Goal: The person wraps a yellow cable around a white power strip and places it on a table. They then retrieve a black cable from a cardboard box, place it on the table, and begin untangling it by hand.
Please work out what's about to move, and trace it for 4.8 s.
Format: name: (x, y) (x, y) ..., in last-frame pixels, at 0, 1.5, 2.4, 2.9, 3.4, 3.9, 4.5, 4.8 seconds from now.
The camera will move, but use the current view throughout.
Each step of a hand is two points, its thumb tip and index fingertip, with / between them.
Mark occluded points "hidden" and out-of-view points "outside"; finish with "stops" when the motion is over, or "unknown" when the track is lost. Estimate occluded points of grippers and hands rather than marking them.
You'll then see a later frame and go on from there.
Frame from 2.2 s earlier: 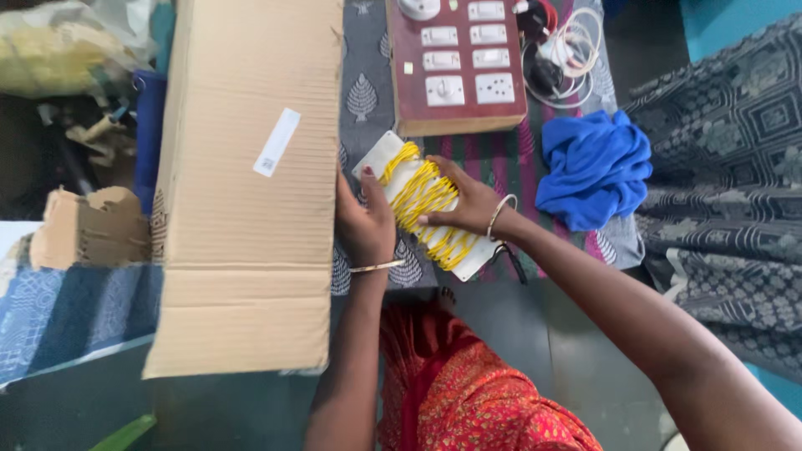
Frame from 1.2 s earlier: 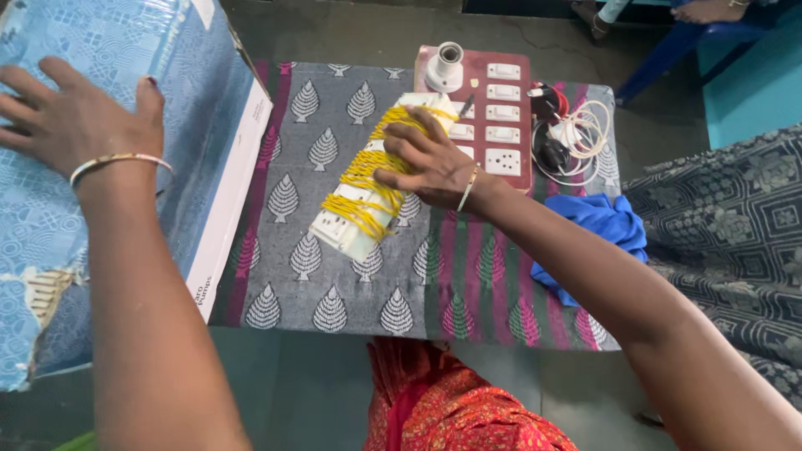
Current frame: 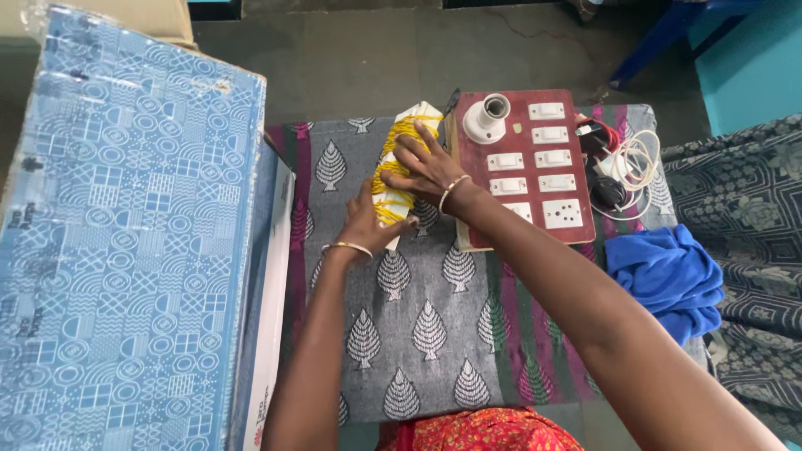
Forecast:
white power strip wrapped in yellow cable: (405, 169) (387, 254) (387, 254) (387, 254) hidden hidden hidden hidden
blue printed cardboard box: (132, 257) (132, 257) (253, 138) (290, 162) (168, 200) (174, 208) (49, 348) (13, 421)
left hand: (406, 219)/(367, 180) (468, 428)/(479, 387) outside outside (114, 397)/(96, 374) (177, 292)/(174, 285) outside outside
right hand: (406, 179)/(385, 174) (415, 154)/(399, 144) (154, 158)/(106, 141) (192, 179)/(192, 167) (389, 198)/(334, 179) (308, 172)/(309, 177) (177, 225)/(145, 228) (184, 234)/(150, 247)

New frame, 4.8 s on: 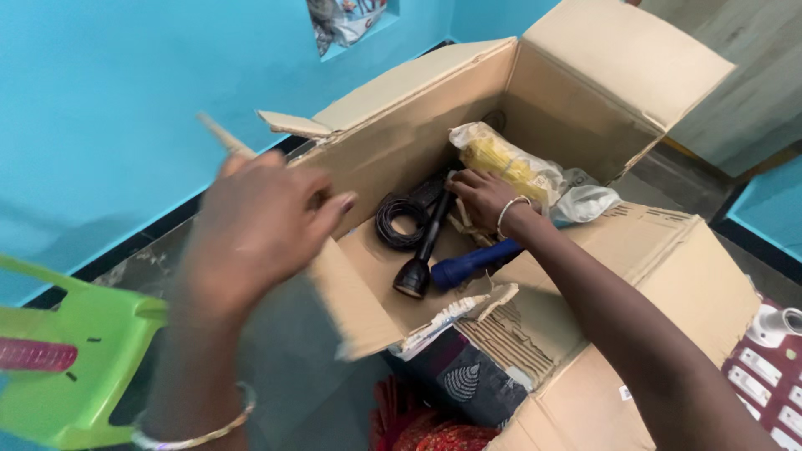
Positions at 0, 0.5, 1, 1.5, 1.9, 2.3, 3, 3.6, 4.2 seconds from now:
blue printed cardboard box: (470, 200) (470, 211) (475, 216) (452, 213) stops
coil of black cable: (402, 222) (402, 222) (402, 222) (411, 225) (396, 211) (384, 207) (417, 226) (414, 238) (441, 209)
left hand: (342, 209)/(316, 224) (325, 292)/(280, 218) (299, 214)/(290, 196) (404, 220)/(406, 214) (403, 225)/(402, 224) (408, 222)/(407, 220) (405, 226)/(404, 217) (416, 223)/(409, 207) (418, 201)/(435, 177)
right hand: (465, 201)/(447, 185) (451, 235)/(443, 208) (454, 238)/(444, 214) (454, 237)/(449, 218) (447, 227)/(448, 217) (441, 231)/(439, 219) (434, 265)/(414, 254) (408, 261)/(402, 245) (442, 182)/(429, 194)

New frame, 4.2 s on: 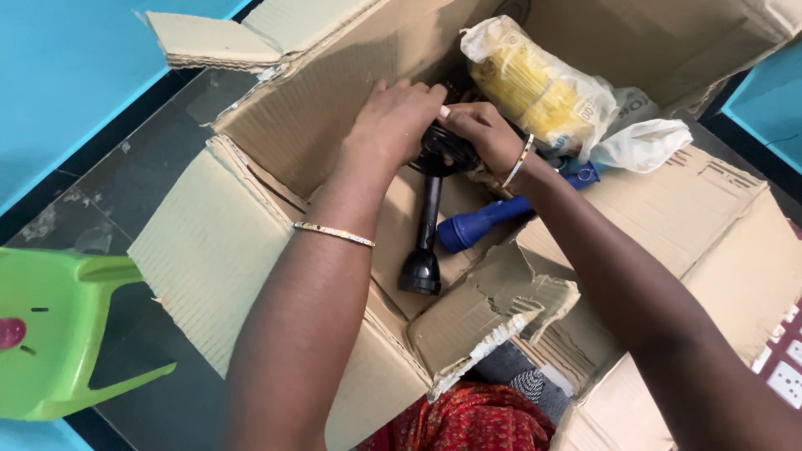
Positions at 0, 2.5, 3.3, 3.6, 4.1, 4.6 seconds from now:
blue printed cardboard box: (470, 194) (425, 150) (466, 161) stops
coil of black cable: (444, 144) hidden (611, 387) (585, 398) (589, 399) (609, 429)
right hand: (445, 111)/(429, 127) (572, 194)/(598, 155) (634, 427)/(631, 411) (633, 443)/(607, 415) (596, 431)/(627, 415) (583, 419)/(627, 423)

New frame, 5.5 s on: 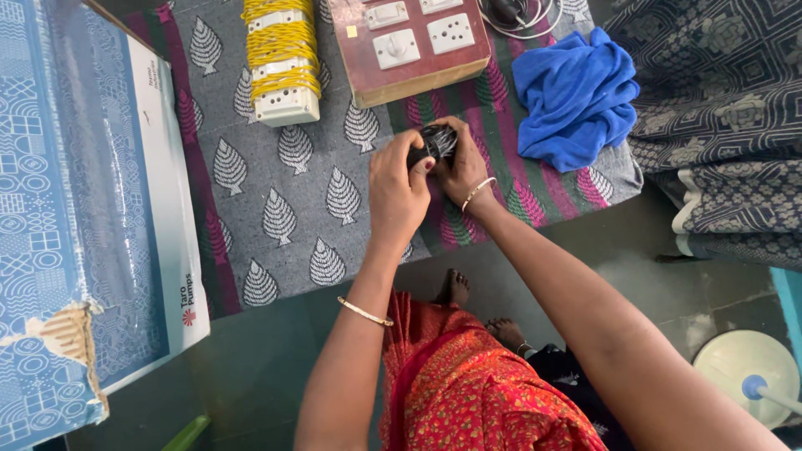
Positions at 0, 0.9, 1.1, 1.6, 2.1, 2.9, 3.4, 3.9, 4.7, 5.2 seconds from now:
coil of black cable: (434, 144) (421, 145) (408, 143) (393, 144) (388, 145) (440, 146) (442, 144) (428, 148) (410, 150) (403, 143)
left hand: (430, 159)/(417, 142) (410, 135)/(396, 117) (379, 132)/(370, 122) (350, 160)/(343, 145) (351, 159)/(351, 140) (433, 172)/(432, 161) (444, 189)/(447, 158) (427, 179)/(430, 166) (386, 156)/(378, 141) (429, 158)/(417, 152)
right hand: (429, 157)/(442, 122) (414, 172)/(435, 135) (414, 172)/(428, 128) (416, 165)/(425, 117) (414, 166)/(428, 119) (439, 162)/(441, 145) (440, 147)/(442, 143) (435, 151)/(436, 132) (431, 142)/(435, 150) (424, 158)/(429, 151)

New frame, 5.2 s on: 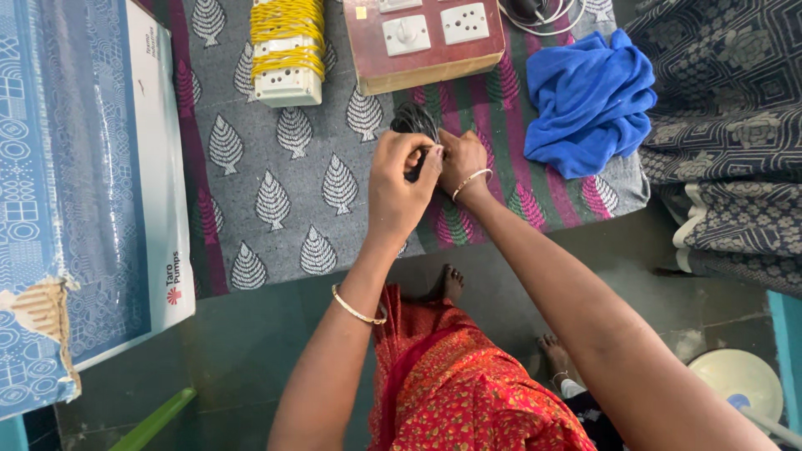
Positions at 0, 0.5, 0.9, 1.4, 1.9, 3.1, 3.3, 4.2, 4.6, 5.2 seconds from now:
coil of black cable: (415, 134) (403, 132) (386, 130) (382, 132) (383, 138) (388, 165) (398, 164) (411, 182) (412, 165) (382, 165)
left hand: (441, 152)/(429, 145) (402, 150)/(388, 142) (374, 157)/(375, 141) (377, 160)/(362, 144) (408, 158)/(386, 145) (413, 188)/(387, 156) (419, 197)/(400, 156) (424, 228)/(419, 191) (424, 203)/(406, 163) (414, 196)/(412, 179)
right hand: (434, 151)/(439, 145) (419, 145)/(432, 151) (403, 149)/(426, 138) (397, 161)/(430, 114) (402, 165)/(430, 124) (405, 149)/(402, 147) (417, 147)/(416, 147) (444, 159)/(444, 160) (442, 134)/(445, 134) (395, 161)/(402, 157)

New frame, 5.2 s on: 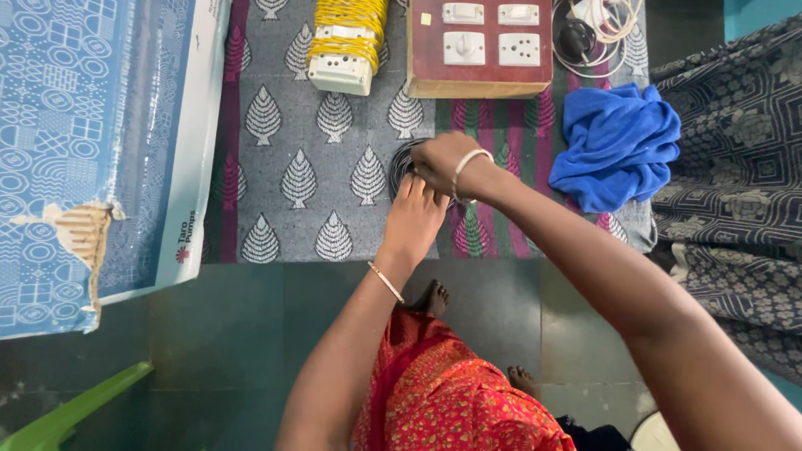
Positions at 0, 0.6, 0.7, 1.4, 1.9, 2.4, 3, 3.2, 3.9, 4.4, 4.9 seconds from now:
coil of black cable: (411, 170) (417, 176) (411, 170) (402, 153) (392, 174) (394, 169) (455, 178) (451, 179) (418, 161) (422, 164) (438, 165)
left hand: (437, 205)/(438, 188) (431, 211)/(439, 183) (434, 210)/(439, 179) (413, 172)/(387, 155) (381, 166)/(384, 174) (389, 167)/(387, 167) (445, 212)/(447, 174) (444, 198)/(445, 162) (414, 154)/(409, 158) (420, 164)/(410, 147) (431, 193)/(422, 158)
right hand: (424, 169)/(430, 166) (413, 163)/(419, 164) (411, 164)/(415, 161) (449, 168)/(440, 161) (412, 181)/(407, 166) (432, 147)/(427, 161) (478, 128)/(471, 134) (455, 168)/(446, 165) (425, 161)/(430, 156) (464, 138)/(457, 144) (486, 109)/(485, 127)

